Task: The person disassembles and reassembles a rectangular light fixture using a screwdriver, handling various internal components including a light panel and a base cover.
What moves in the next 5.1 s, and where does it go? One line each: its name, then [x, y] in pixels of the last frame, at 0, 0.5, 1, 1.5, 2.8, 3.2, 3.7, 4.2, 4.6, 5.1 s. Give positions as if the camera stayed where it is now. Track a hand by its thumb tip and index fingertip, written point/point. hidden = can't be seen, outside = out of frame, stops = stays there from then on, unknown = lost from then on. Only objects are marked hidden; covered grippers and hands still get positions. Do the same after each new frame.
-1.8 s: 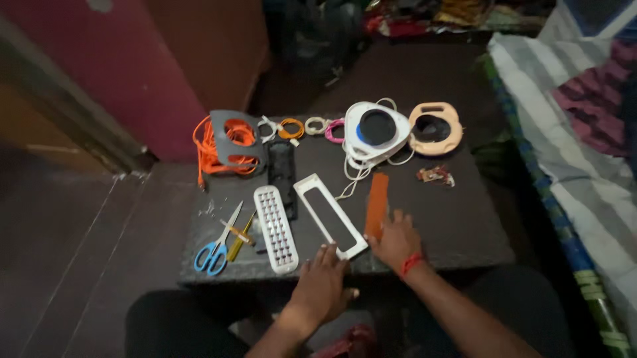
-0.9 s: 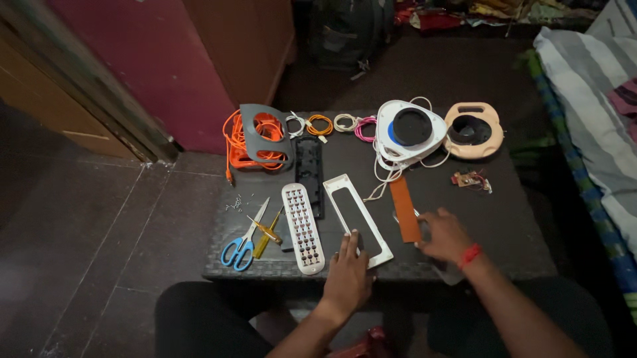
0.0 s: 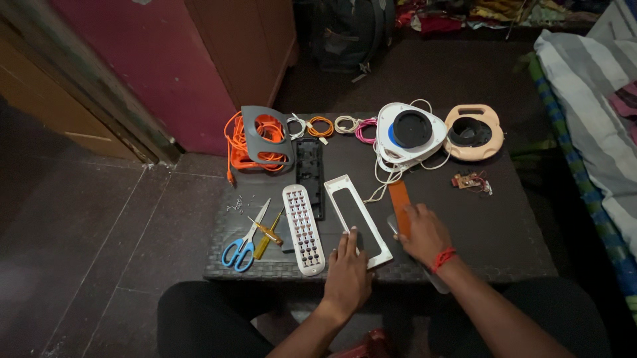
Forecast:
orange-brown circuit board strip: [402, 208] [405, 206] [437, 211] [422, 206] [428, 218] stops
clear plastic cover: [418, 255] [424, 257] [418, 248] [396, 242] [379, 236] [391, 229] [385, 214] [385, 210] [382, 218] [377, 220]
left hand: [373, 275]/[363, 259] [374, 274]/[368, 254] [395, 264]/[384, 247] [385, 269]/[392, 253] [365, 256]/[378, 245] [363, 261]/[367, 243] [371, 258]/[368, 236] [371, 232]/[360, 202] [366, 225]/[358, 194] [354, 217]/[342, 186]
right hand: [399, 238]/[407, 206] [402, 237]/[415, 204] [427, 214]/[422, 211] [424, 211]/[417, 208] [382, 236]/[378, 230] [398, 224]/[391, 229] [394, 207]/[387, 211] [392, 201]/[385, 206] [388, 206]/[387, 215] [379, 210]/[377, 200]

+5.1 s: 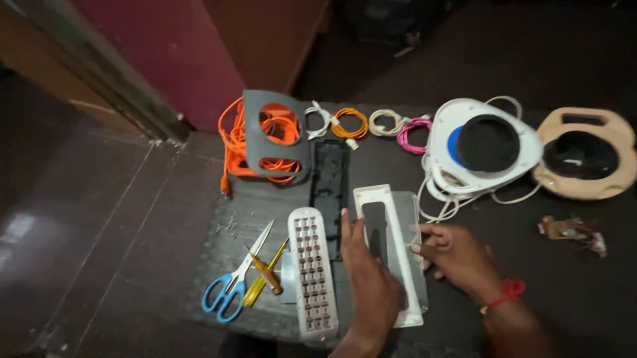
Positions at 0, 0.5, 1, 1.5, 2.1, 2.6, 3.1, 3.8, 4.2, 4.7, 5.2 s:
orange-brown circuit board strip: outside outside outside outside outside [500, 298] [457, 265] [448, 269] [459, 277] [474, 271] [474, 271]
clear plastic cover: [407, 253] [379, 250] [380, 250] [382, 252] [384, 259] [384, 259] [384, 259] [384, 259] [384, 259] [384, 259] hidden
oval perforated LED reflector panel: [313, 273] [313, 273] [313, 273] [313, 273] [313, 273] [313, 273] [313, 273] [313, 273] [309, 269] [325, 247] [371, 258]
left hand: [374, 264]/[360, 219] [374, 256]/[351, 218] [368, 261]/[351, 218] [376, 268]/[365, 225] [380, 267]/[369, 231] [414, 336]/[413, 323] [383, 291]/[378, 290] [328, 232]/[322, 218] [300, 234]/[285, 220] [303, 209]/[307, 210] [322, 201]/[343, 195]
right hand: [412, 248]/[410, 229] [394, 239]/[395, 222] [387, 250]/[388, 218] [400, 249]/[383, 225] [447, 235]/[445, 220] [479, 285]/[510, 260] [454, 236]/[449, 240] [440, 234]/[440, 239] [444, 231]/[454, 217] [359, 240]/[354, 236] [371, 248]/[363, 247]

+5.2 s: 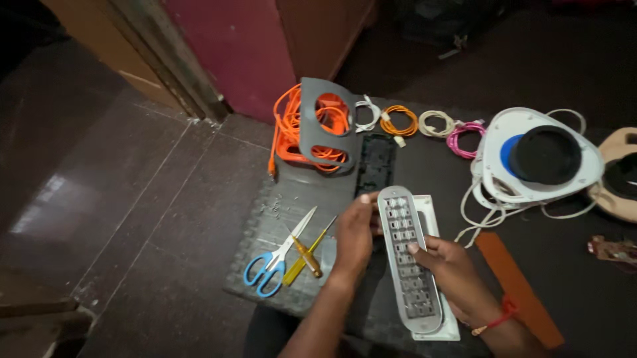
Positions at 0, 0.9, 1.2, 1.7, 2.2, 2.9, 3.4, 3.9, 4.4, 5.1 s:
white rectangular light frame: [430, 266] [430, 266] [420, 263] [418, 263] [417, 263] [416, 263] [417, 264] [417, 263] [418, 265] [420, 270]
oval perforated LED reflector panel: [410, 259] [426, 261] [422, 261] [420, 260] [419, 264] [415, 263] [417, 264] [416, 263] [417, 265] [420, 270]
left hand: [367, 196]/[387, 193] [406, 232]/[399, 228] [407, 236]/[402, 230] [403, 235]/[402, 228] [402, 234]/[399, 224] [400, 234]/[401, 232] [403, 237]/[403, 229] [401, 236]/[402, 227] [401, 238]/[403, 231] [405, 233]/[400, 222]
right hand: [410, 248]/[399, 247] [437, 255]/[438, 228] [432, 258]/[436, 229] [432, 253]/[435, 234] [432, 251]/[429, 237] [420, 270]/[418, 239] [407, 283]/[414, 219] [407, 286]/[412, 221] [414, 264]/[418, 234] [418, 245]/[421, 218]

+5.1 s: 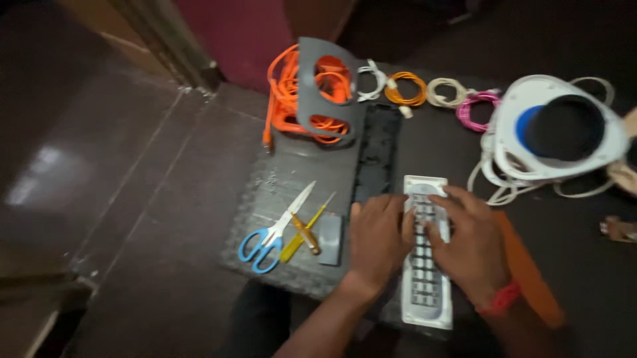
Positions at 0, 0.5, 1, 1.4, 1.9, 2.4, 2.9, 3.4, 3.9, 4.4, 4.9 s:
yellow screwdriver: [304, 229] [304, 229] [304, 229] [304, 229] [304, 229] [294, 222] [259, 245] [268, 192] [286, 170] [297, 181] [296, 183]
small amber tester screwdriver: [304, 233] [304, 233] [332, 214] [336, 226] [334, 231] [333, 232] [314, 228] [322, 238] stops
left hand: [412, 212]/[407, 200] [261, 182]/[261, 176] [292, 206]/[290, 197] [322, 219]/[314, 216] [311, 215]/[304, 214] [304, 210]/[298, 212] [295, 217]/[302, 219] [252, 184]/[254, 178] [261, 190]/[263, 184] [245, 186]/[243, 180] [267, 193]/[257, 184]
right hand: [425, 225]/[430, 197] [309, 259]/[313, 232] [327, 226]/[333, 216] [325, 235]/[332, 197] [320, 240]/[322, 208] [317, 247]/[327, 215] [293, 229]/[279, 207] [282, 178]/[285, 169] [297, 151]/[300, 147] [304, 174]/[306, 160] [304, 172]/[304, 165]

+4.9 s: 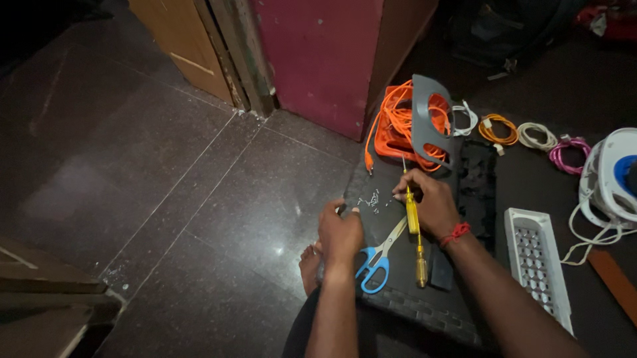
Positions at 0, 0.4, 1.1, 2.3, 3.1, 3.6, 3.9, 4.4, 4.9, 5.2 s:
white rectangular light frame: [538, 271] [538, 271] [556, 290] [549, 306] [549, 307] [550, 307] [549, 306] stops
oval perforated LED reflector panel: [535, 272] [535, 272] [552, 290] [545, 307] [546, 308] [546, 308] [546, 307] stops
yellow screwdriver: [411, 205] [412, 211] outside outside outside outside outside outside outside outside
left hand: [355, 213]/[340, 203] [344, 205]/[339, 195] [517, 253]/[518, 235] [542, 270]/[525, 239] [540, 271]/[523, 240] [540, 269]/[521, 241] [539, 269]/[522, 245] [542, 269]/[524, 254] [537, 263]/[519, 251] [530, 250]/[525, 253]
right hand: [399, 195]/[402, 188] [401, 197]/[407, 189] [562, 238]/[578, 236] [543, 249]/[554, 245] [529, 241]/[546, 241] [530, 243]/[546, 244] [528, 247]/[542, 245] [530, 243]/[541, 242] [541, 239]/[541, 233] [574, 225]/[561, 208]

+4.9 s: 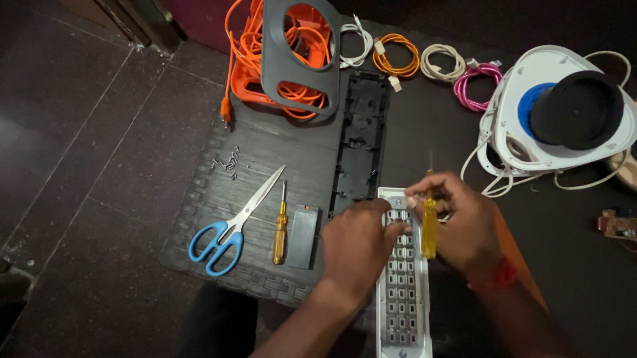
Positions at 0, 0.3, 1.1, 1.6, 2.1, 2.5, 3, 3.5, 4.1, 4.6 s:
yellow screwdriver: [429, 214] [484, 174] [469, 159] [469, 160] [467, 163] [489, 159] [481, 158] [469, 162] [464, 163] [456, 167]
left hand: [404, 229]/[389, 215] [395, 216]/[391, 219] [397, 208]/[394, 209] [397, 206]/[394, 201] [398, 207]/[396, 200] [398, 210]/[395, 199] [400, 209]/[397, 196] [399, 209]/[396, 200] stops
right hand: [415, 201]/[417, 192] [449, 183]/[440, 162] [451, 173]/[542, 123] [450, 170]/[533, 119] [449, 178]/[525, 123] [462, 172]/[547, 121] [456, 170]/[543, 116] [443, 175]/[529, 120] [440, 174]/[516, 122] [433, 174]/[495, 131]

